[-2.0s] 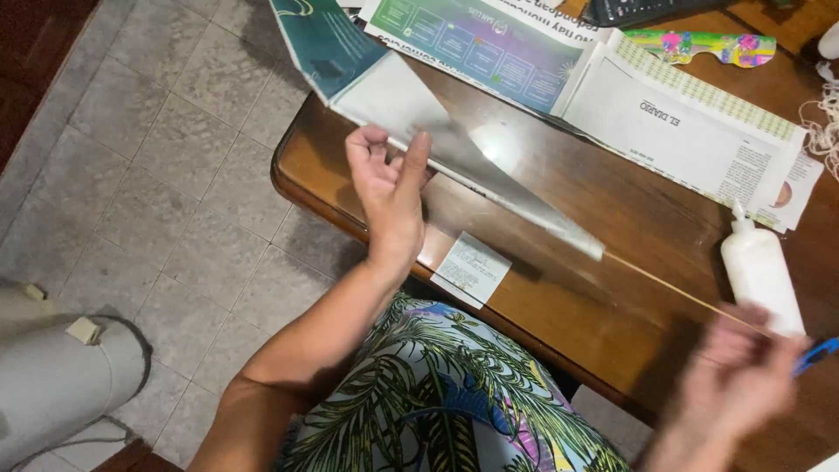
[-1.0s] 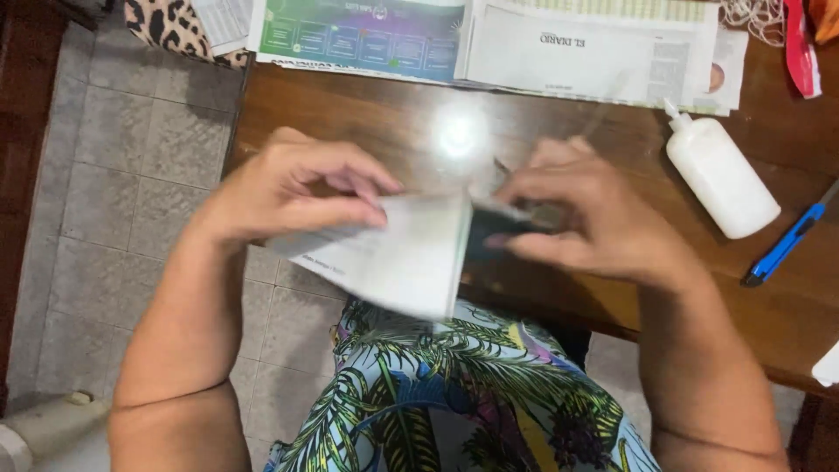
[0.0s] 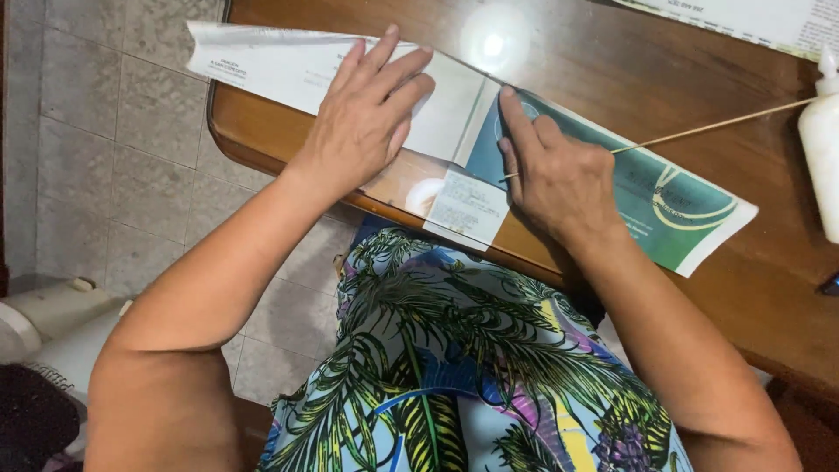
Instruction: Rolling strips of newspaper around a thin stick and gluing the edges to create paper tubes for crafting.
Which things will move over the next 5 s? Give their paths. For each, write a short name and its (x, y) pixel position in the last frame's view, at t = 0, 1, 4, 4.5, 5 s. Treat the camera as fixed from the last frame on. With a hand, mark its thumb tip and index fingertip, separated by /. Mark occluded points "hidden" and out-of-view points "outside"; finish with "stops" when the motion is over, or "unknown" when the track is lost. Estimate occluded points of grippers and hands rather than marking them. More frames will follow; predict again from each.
long newspaper strip: (477, 125) (469, 126) (401, 121) (396, 125) (366, 111)
thin wooden stick: (669, 138) (681, 134) hidden hidden (582, 372)
left hand: (404, 112)/(430, 86) outside (393, 158)/(426, 126) (380, 135)/(416, 129) (368, 101)/(351, 111)
right hand: (504, 139)/(505, 93) (488, 150)/(503, 79) unknown

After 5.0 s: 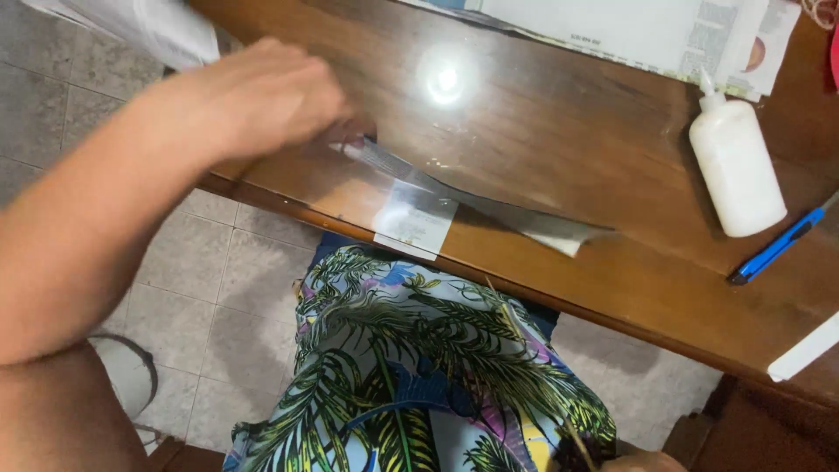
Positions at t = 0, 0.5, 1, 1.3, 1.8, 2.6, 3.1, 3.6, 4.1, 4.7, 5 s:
long newspaper strip: (334, 131) (642, 52) (587, 159) (570, 202) (465, 191) (381, 160) (383, 168) (379, 178) (378, 172) (371, 145) (376, 142)
thin wooden stick: (540, 380) (581, 363) (638, 340) (677, 273) (725, 188) (643, 270) (598, 315) (591, 325) (593, 320) hidden hidden
left hand: (336, 122)/(319, 130) (695, 191)/(760, 142) (578, 243)/(602, 258) (554, 267)/(549, 193) (494, 236)/(530, 232) (337, 177)/(379, 164) (358, 205)/(383, 181) (387, 194)/(378, 183) (400, 190)/(433, 184) (484, 218)/(526, 193) (528, 257)/(562, 206)
right hand: (748, 460)/(782, 376) (561, 261)/(601, 242) (504, 307)/(489, 294) (630, 260)/(630, 250) (600, 75)/(638, 45) (606, 259)/(608, 255) (627, 242)/(628, 237) (621, 233)/(629, 238) (604, 229)/(608, 219) (582, 224)/(601, 207) (705, 222)/(709, 190)

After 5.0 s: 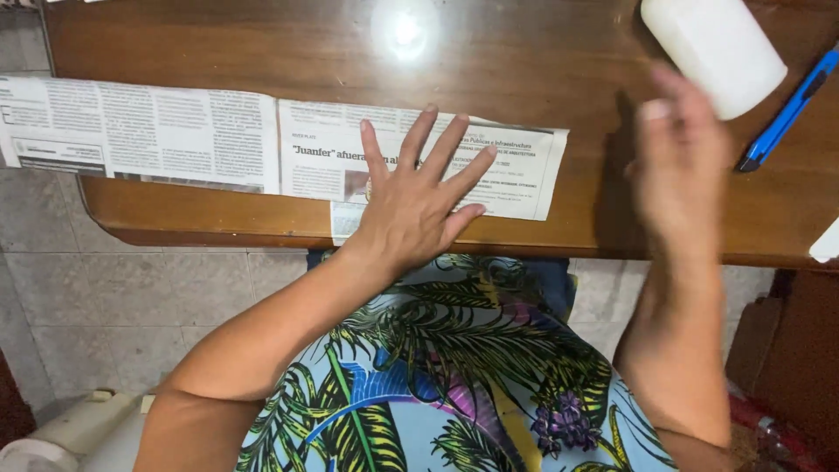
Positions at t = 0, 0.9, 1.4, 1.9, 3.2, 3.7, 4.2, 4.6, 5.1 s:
long newspaper strip: (279, 147) (266, 135) (268, 143) (290, 134) (292, 135) (290, 133) stops
thin wooden stick: hidden (682, 160) (626, 144) (613, 165) (550, 188) (550, 189) (541, 190) (531, 192) (532, 192)
left hand: (485, 212)/(498, 146) (480, 200)/(497, 140) (455, 185)/(457, 125) (457, 198)/(460, 151) (487, 199)/(474, 191) (443, 194)/(477, 196) (446, 200)/(466, 196) (459, 216)/(467, 199) (471, 198)/(468, 198)
right hand: (653, 107)/(657, 68) (641, 187)/(610, 173) (637, 151)/(626, 142) (595, 164)/(586, 163) (563, 189)/(568, 182) (599, 187)/(603, 183) (548, 208)/(553, 206) (547, 205)/(551, 202) (562, 184)/(555, 189)

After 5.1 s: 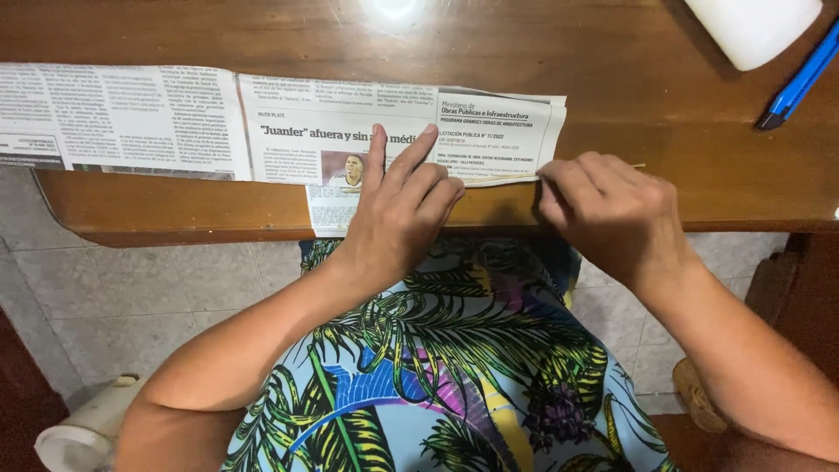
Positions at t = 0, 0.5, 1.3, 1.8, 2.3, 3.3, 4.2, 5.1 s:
thin wooden stick: (524, 178) (521, 181) (537, 182) (521, 179) (493, 183) (497, 191) (495, 207) (510, 205)
left hand: (458, 187)/(455, 188) (417, 190)/(459, 181) (446, 191)/(467, 189) (429, 194)/(461, 185) (437, 185)/(458, 188) (442, 200)/(457, 193) (448, 211)/(470, 201) (469, 209)/(473, 200)
right hand: (558, 167)/(550, 174) (539, 165)/(542, 164) (598, 176)/(609, 168) (583, 170)/(589, 171) (524, 183)/(537, 175) (493, 185)/(507, 186) (493, 207)/(488, 208) (512, 205)/(525, 199)

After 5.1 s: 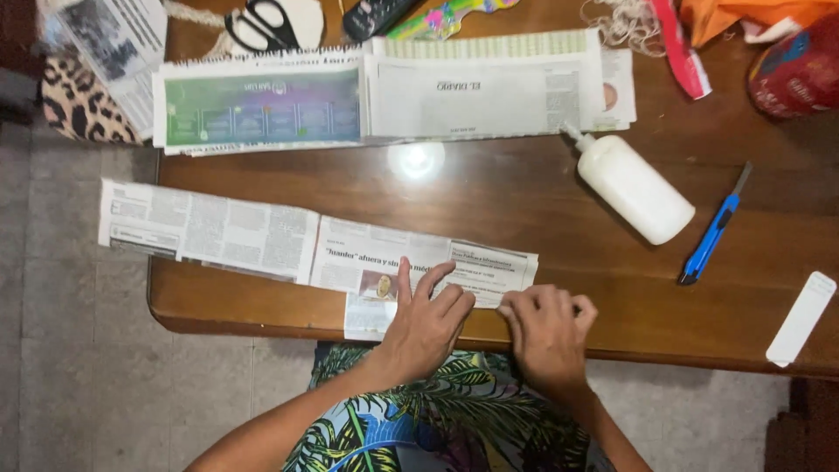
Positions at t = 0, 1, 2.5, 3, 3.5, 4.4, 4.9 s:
long newspaper strip: (315, 249) (313, 240) (305, 237) (306, 238) (307, 237) (308, 233) (310, 231)
thin wooden stick: (498, 308) (490, 287) (495, 259) (491, 261) (489, 258) (486, 244) (487, 237)
left hand: (467, 310)/(470, 303) (458, 289)/(461, 288) (444, 276)/(457, 264) (450, 271)/(437, 226) (430, 249)/(421, 211) (396, 235)/(391, 200) (374, 228)/(361, 192)
right hand: (500, 307)/(510, 304) (497, 272)/(518, 285) (461, 290)/(466, 264) (452, 293)/(466, 261) (457, 289)/(460, 261) (454, 271)/(452, 247) (449, 273)/(455, 240)

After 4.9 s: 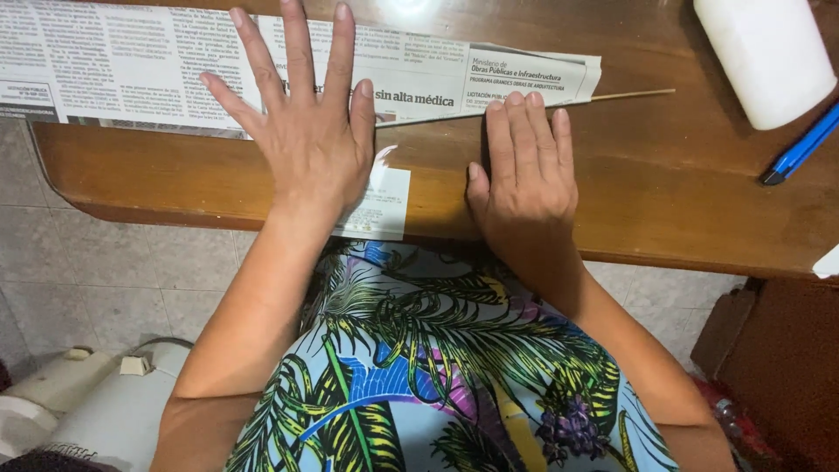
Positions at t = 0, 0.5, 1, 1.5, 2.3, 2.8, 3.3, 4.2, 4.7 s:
long newspaper strip: (262, 76) (258, 63) (265, 62) (263, 70) (268, 67) (269, 62) (270, 60) (272, 56) (214, 74)
thin wooden stick: (544, 106) (553, 91) (553, 85) (537, 87) (531, 78) (532, 69) (530, 63) (523, 47) (469, 50)
left hand: (367, 76)/(345, 8) (350, 65)/outside (318, 60)/outside (303, 59)/outside (284, 57)/outside (270, 57)/outside (265, 53)/outside (224, 98)/(187, 61) (327, 90)/(339, 72)
right hand: (477, 159)/(492, 108) (473, 135)/(497, 86) (462, 143)/(483, 86) (451, 136)/(478, 84) (430, 134)/(460, 79) (413, 150)/(431, 79) (403, 140)/(429, 66) (453, 70)/(431, 51) (384, 80)/(386, 69)

